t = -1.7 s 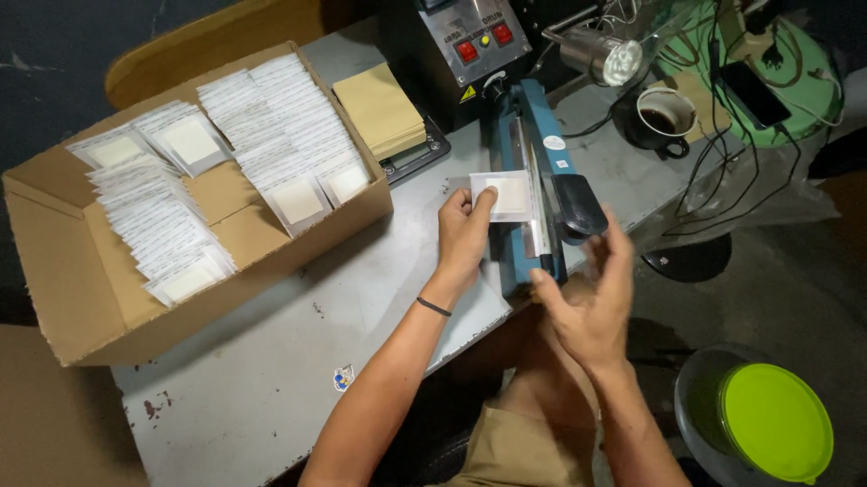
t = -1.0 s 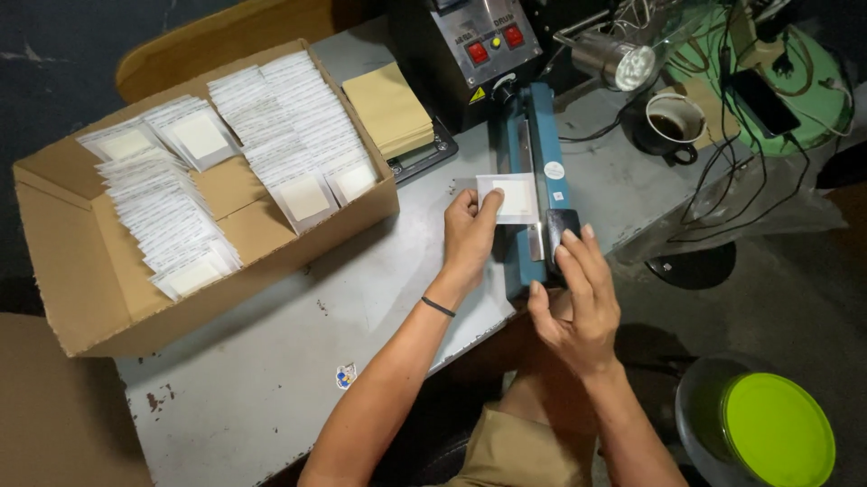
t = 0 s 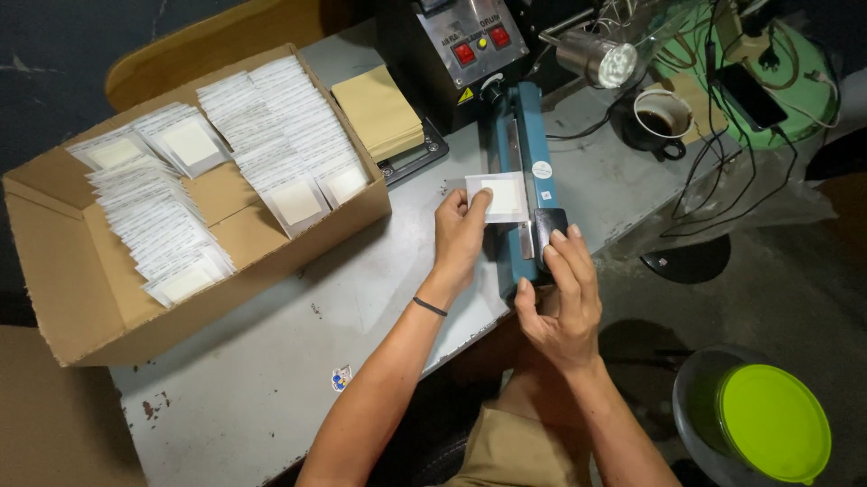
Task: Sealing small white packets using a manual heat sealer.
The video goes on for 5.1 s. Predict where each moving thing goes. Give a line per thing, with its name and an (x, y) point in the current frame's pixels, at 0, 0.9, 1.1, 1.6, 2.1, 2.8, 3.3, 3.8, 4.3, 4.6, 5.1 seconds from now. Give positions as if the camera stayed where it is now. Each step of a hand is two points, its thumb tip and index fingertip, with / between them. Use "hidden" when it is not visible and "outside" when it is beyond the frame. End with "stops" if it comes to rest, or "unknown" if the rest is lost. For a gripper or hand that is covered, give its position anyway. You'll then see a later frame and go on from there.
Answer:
small white packet: (497, 198) (503, 198) (504, 199) (503, 199) (502, 199) (501, 199) (467, 206) (392, 274) (365, 303) (358, 293) (370, 281)
blue heat sealer lever with black handle: (542, 183) (545, 184) (546, 185) (545, 185) (545, 186) (554, 169) (554, 161) stops
left hand: (488, 192)/(487, 204) (488, 183)/(492, 201) (474, 179)/(491, 195) (464, 178)/(489, 195) (472, 180)/(491, 194) (489, 194)/(483, 211) (451, 206)/(451, 216) (395, 260)/(387, 244) (353, 277)/(353, 275) (337, 268)/(341, 267) (352, 275)/(346, 273)
right hand: (522, 276)/(546, 249) (517, 274)/(549, 255) (514, 272)/(551, 256) (513, 270)/(549, 258) (513, 270)/(548, 258) (530, 260)/(570, 228) (475, 271)/(478, 265) (413, 248)/(413, 243) (377, 275)/(378, 279) (369, 282)/(373, 275) (380, 276)/(384, 283)

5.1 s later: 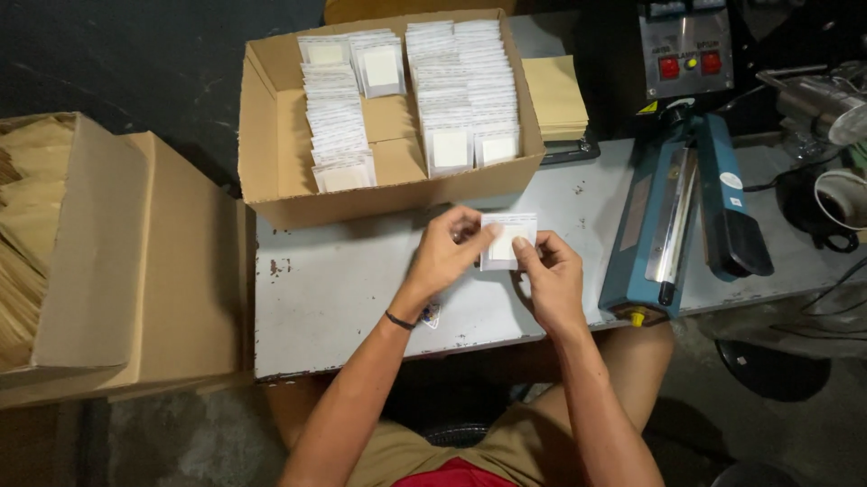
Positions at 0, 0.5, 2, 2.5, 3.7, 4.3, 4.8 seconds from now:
small white packet: (508, 241) (503, 229) (508, 234) (458, 136) (444, 157) stops
left hand: (499, 228)/(490, 225) (512, 250)/(500, 240) (484, 228)/(482, 221) (429, 131)/(430, 123) (429, 159)/(419, 147) (431, 158)/(418, 151) (431, 150)/(416, 150)
right hand: (517, 240)/(516, 248) (512, 245)/(519, 236) (500, 234)/(507, 234) (463, 136)/(465, 120) (458, 156)/(465, 135) (453, 157)/(480, 123) (455, 149)/(485, 123)

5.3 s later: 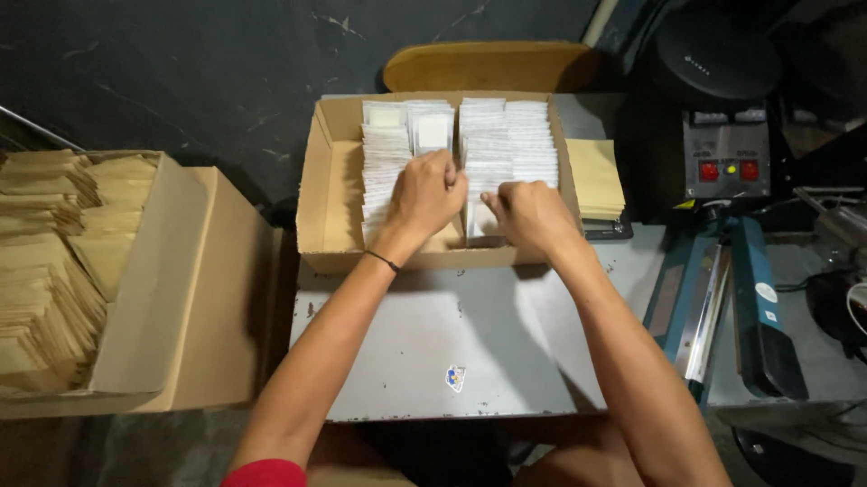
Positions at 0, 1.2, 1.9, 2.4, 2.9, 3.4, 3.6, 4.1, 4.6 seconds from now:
small white packet: (432, 133) (432, 133) (432, 133) (431, 129) (451, 126) (506, 152) (526, 210) (579, 297) (597, 310)
left hand: (460, 175)/(447, 183) (440, 166)/(435, 175) (438, 166)/(436, 175) (436, 167)/(435, 178) (449, 158)/(448, 166) (497, 172)/(466, 160) (520, 225)/(505, 209) (583, 309)/(588, 309) (595, 297)/(595, 302)
right hand: (492, 198)/(505, 214) (450, 119)/(452, 112) (450, 117)/(450, 104) (446, 115)/(448, 113) (452, 105)/(457, 99) (545, 149)/(551, 149) (570, 211)/(577, 208) (619, 310)/(596, 312) (634, 330)/(627, 337)

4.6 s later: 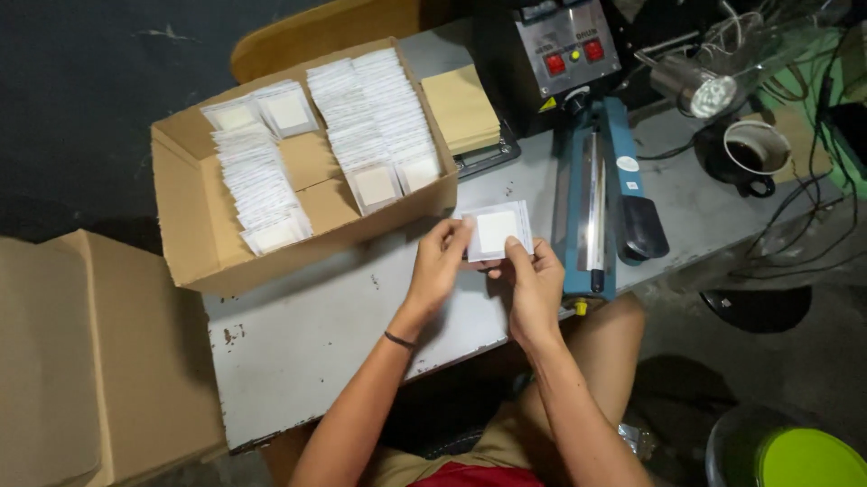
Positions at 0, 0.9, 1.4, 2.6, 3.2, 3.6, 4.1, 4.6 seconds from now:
small white packet: (497, 231) (559, 201) (571, 202) stops
blue heat sealer lever with black handle: (631, 180) (631, 180) (631, 180) (631, 180) (623, 193) (616, 199) stops
left hand: (468, 221)/(476, 226) (547, 196)/(537, 209) (562, 198)/(548, 210) stops
right hand: (509, 239)/(507, 248) (570, 274)/(595, 267) (561, 283)/(612, 260) (598, 277)/(692, 231) (583, 277)/(637, 241) (581, 284)/(626, 255) stops

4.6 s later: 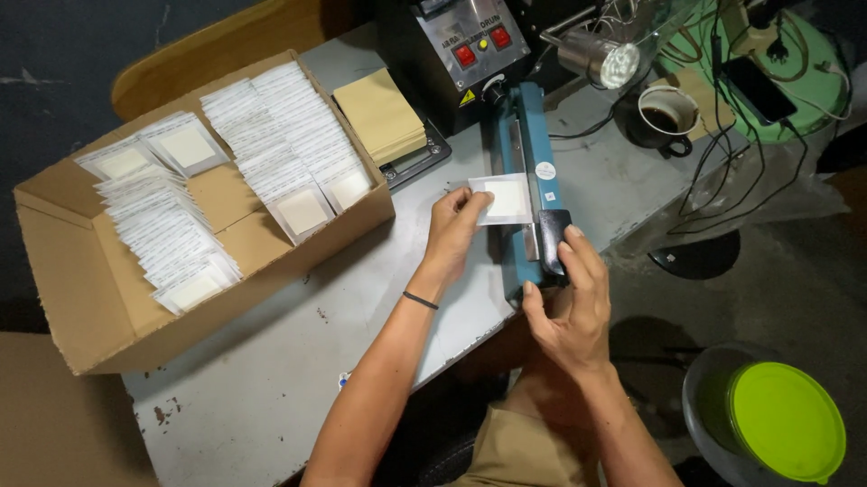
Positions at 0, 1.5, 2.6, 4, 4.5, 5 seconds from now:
small white packet: (501, 199) (501, 202) (499, 201) (484, 204) (476, 207) (474, 199)
blue heat sealer lever with black handle: (546, 183) (546, 187) (550, 183) (558, 164) stops
left hand: (493, 195)/(485, 209) (484, 188)/(489, 204) (487, 195)/(482, 210) (431, 173)/(457, 183) (465, 202)/(467, 203) (461, 192)/(464, 192)
right hand: (528, 279)/(562, 245) (514, 276)/(559, 253) (519, 268)/(563, 248) (495, 214)/(494, 222) (507, 210)/(503, 217) (527, 233)/(510, 231)

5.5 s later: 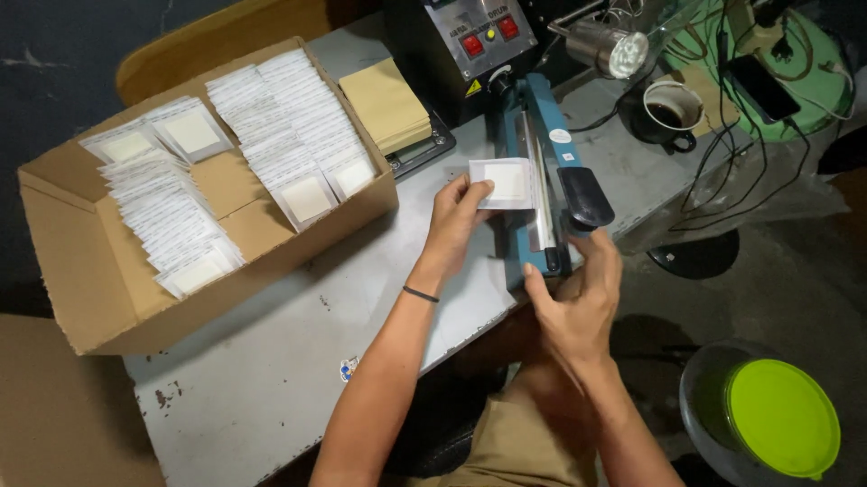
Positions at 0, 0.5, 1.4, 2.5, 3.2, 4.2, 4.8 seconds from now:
blue heat sealer lever with black handle: (566, 154) (566, 154) (566, 154) (551, 174) (551, 176) (553, 177) (568, 157)
right hand: (528, 268)/(573, 239) (519, 272)/(559, 237) (528, 268)/(582, 222) (531, 273)/(565, 244) (522, 278)/(562, 252) (519, 276)/(562, 253) (537, 253)/(604, 206)

